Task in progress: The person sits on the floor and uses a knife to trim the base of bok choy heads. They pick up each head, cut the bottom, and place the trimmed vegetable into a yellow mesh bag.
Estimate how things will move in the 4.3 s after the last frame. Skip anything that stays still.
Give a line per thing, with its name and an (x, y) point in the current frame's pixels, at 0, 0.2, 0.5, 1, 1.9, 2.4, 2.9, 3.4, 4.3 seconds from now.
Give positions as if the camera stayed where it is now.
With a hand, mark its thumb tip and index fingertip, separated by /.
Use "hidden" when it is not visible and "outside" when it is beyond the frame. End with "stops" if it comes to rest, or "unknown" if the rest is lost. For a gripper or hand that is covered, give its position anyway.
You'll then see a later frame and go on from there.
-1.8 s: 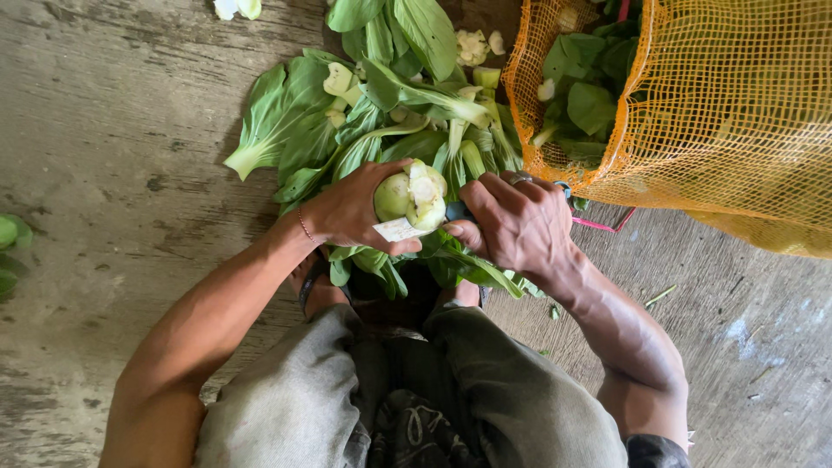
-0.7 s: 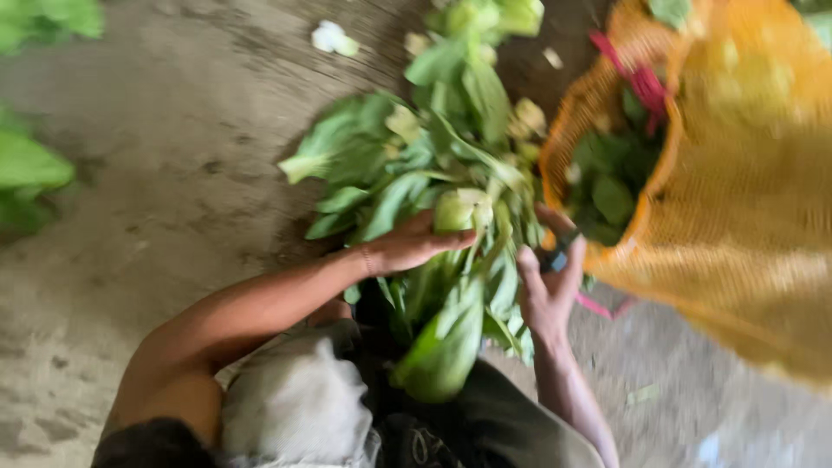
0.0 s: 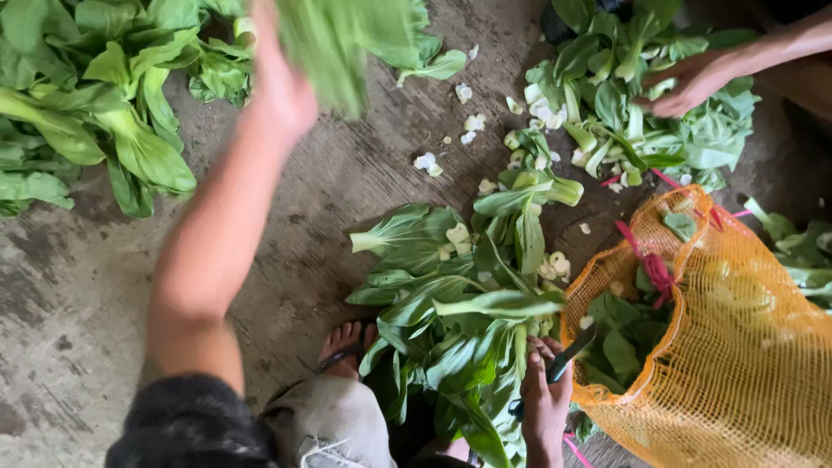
knife with dark blue handle: (562, 360) (557, 365) (607, 371) outside (617, 458) outside outside (524, 382) (559, 423)
yellow-orange mesh bag: (709, 344) (709, 344) (709, 344) (805, 459) outside outside (793, 452) (715, 420) (715, 420)
bok choy head: hidden hidden hidden hidden hidden hidden (538, 317) (440, 325) (482, 313)
bok choy head: hidden hidden hidden hidden hidden hidden hidden (433, 364) (442, 338)
right hand: (537, 355)/(543, 339) (531, 361)/(534, 346) (588, 363)/(582, 365) outside/(670, 449) (601, 440)/(613, 422) outside/(643, 456) (643, 466)/(646, 446) (506, 372)/(509, 364) (509, 428)/(537, 399)

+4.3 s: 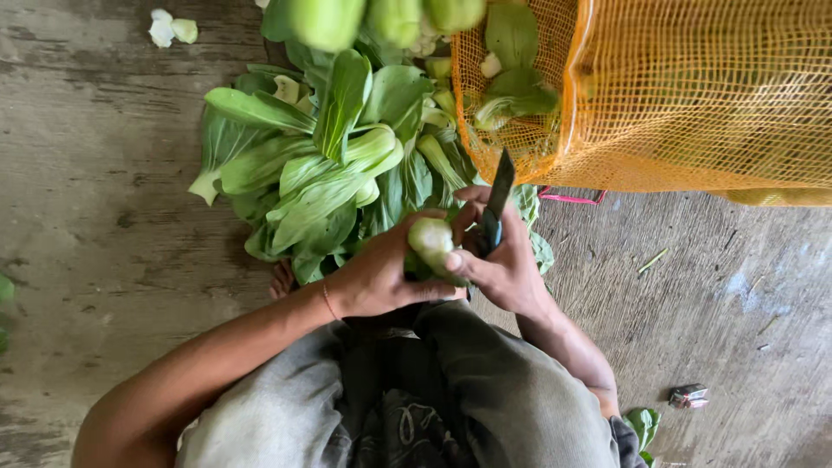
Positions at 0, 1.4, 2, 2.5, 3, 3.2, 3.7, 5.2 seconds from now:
knife with dark blue handle: (494, 212) (437, 256) (489, 187) (494, 142) (493, 147) (498, 156) (496, 177) (450, 234)
small bok choy head: (433, 247) (409, 244) (420, 253) (256, 177) hidden hidden hidden hidden
bok choy head: (331, 179) (331, 179) (331, 179) (331, 179) (331, 179) (331, 179) (346, 144) (410, 207)
left hand: (448, 290)/(441, 216) (421, 275)/(418, 244) (423, 278)/(421, 253) (196, 143)/(242, 128) unknown
right hand: (444, 259)/(464, 201) (426, 272)/(455, 242) (491, 193)/(507, 196) (490, 151)/(477, 148) (479, 172)/(477, 159) (478, 177)/(479, 162) (489, 184)/(477, 177) (454, 255)/(478, 212)

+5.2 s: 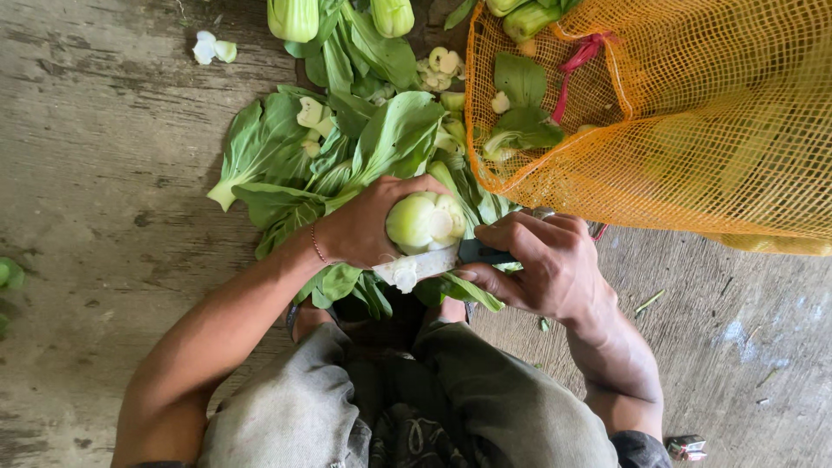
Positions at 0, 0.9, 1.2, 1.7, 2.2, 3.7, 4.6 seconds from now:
knife with dark blue handle: (458, 255) (462, 234) (461, 224) (515, 174) (504, 158) (427, 258) (422, 259)
bok choy head: (422, 225) (414, 242) (415, 245) (368, 232) (124, 183) hidden hidden
bok choy head: (346, 226) (346, 226) (346, 226) (346, 226) (346, 226) (398, 215) (398, 230)
left hand: (438, 269)/(453, 211) (420, 283)/(439, 228) (421, 297)/(444, 244) (377, 204)/(392, 162) outside/(16, 157) (409, 240)/(390, 171) (415, 249)/(388, 194)
right hand: (461, 275)/(487, 235) (460, 257)/(484, 223) (474, 225)/(490, 209) (513, 177)/(513, 186) (513, 156)/(498, 167) (425, 277)/(449, 243) (421, 280)/(445, 246)

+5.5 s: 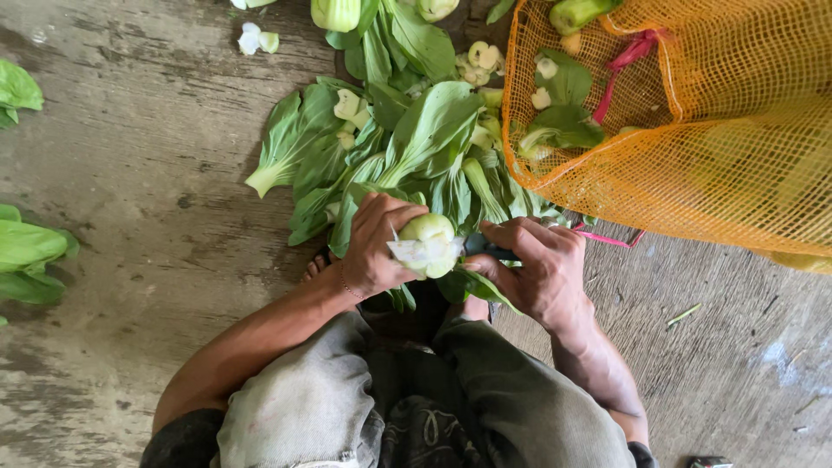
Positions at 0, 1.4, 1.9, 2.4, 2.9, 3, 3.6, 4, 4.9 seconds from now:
knife with dark blue handle: (462, 246) (602, 202) (570, 160) (559, 166) (549, 164) (559, 163) (588, 206) (594, 202) (459, 224)
bok choy head: (426, 247) (348, 203) (353, 204) hidden hidden hidden hidden hidden hidden
bok choy head: (582, 13) (582, 13) (582, 13) (582, 13) (582, 13) (582, 13) outside (610, 30) (390, 191)
left hand: (444, 262)/(422, 214) (311, 145)/(374, 131) (329, 196)/(349, 193) outside (313, 135)/(308, 118) (392, 137)/(392, 119) (584, 8)/outside (546, 80)/(561, 26) (422, 220)/(428, 147)
right hand: (473, 258)/(497, 228) (546, 243)/(549, 191) (530, 183)/(519, 170) (525, 188)/(516, 176) (545, 180)/(552, 171) (554, 176)/(561, 169) (573, 202)/(571, 193) (581, 198)/(576, 186) (454, 233)/(467, 209)

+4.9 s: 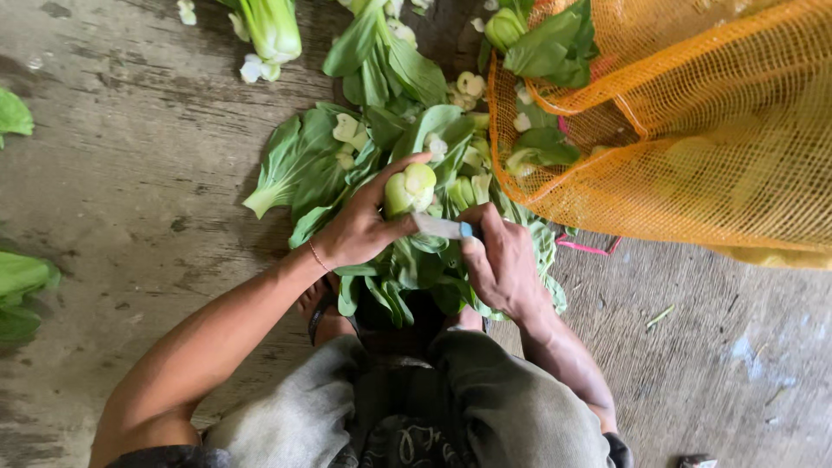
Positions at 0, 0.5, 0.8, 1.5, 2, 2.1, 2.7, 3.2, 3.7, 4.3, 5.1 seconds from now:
knife with dark blue handle: (459, 230) (452, 234) (465, 236) (518, 204) (529, 190) (534, 188) (562, 184) (657, 296) (669, 296) (671, 306) (654, 300)
yellow-orange mesh bag: (682, 137) (682, 137) (682, 137) (682, 137) (682, 137) (682, 137) (682, 137) (682, 137) (756, 171) outside outside
bok choy head: (410, 195) (441, 210) (449, 217) (429, 215) (326, 216) (140, 174) hidden hidden hidden hidden hidden
left hand: (426, 227)/(427, 162) (438, 246)/(438, 191) (441, 254)/(443, 200) (442, 239)/(440, 165) (311, 183)/(314, 182) (155, 174)/(172, 175) (384, 227)/(384, 206) (604, 147)/(588, 146) (561, 294)/(587, 289) (635, 186)/(644, 178) (635, 182)/(639, 171)
right hand: (456, 238)/(465, 218) (448, 248)/(472, 226) (458, 253)/(480, 230) (531, 207)/(506, 228) (549, 193)/(508, 211) (550, 191)/(509, 210) (552, 183)/(529, 181) (639, 278)/(622, 282) (634, 279)/(672, 278) (643, 281)/(663, 288) (621, 283)/(626, 286)

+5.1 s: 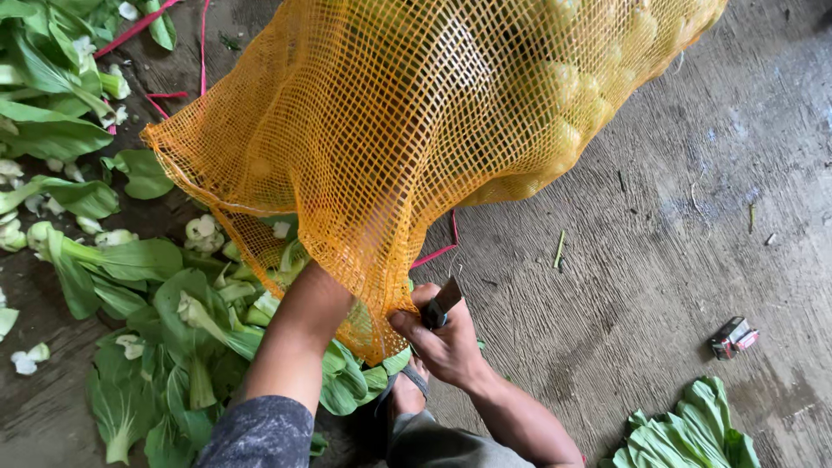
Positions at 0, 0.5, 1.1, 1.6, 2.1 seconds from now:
knife with dark blue handle: (441, 306) (425, 298) (435, 305) (438, 300) (449, 316)
yellow-orange mesh bag: (422, 130) (401, 131) (395, 135) (397, 151) (391, 154)
left hand: (398, 180)/(399, 165) (386, 156)/(385, 142) (397, 170)/(394, 158) (399, 174)/(392, 163) (400, 196)/(391, 187)

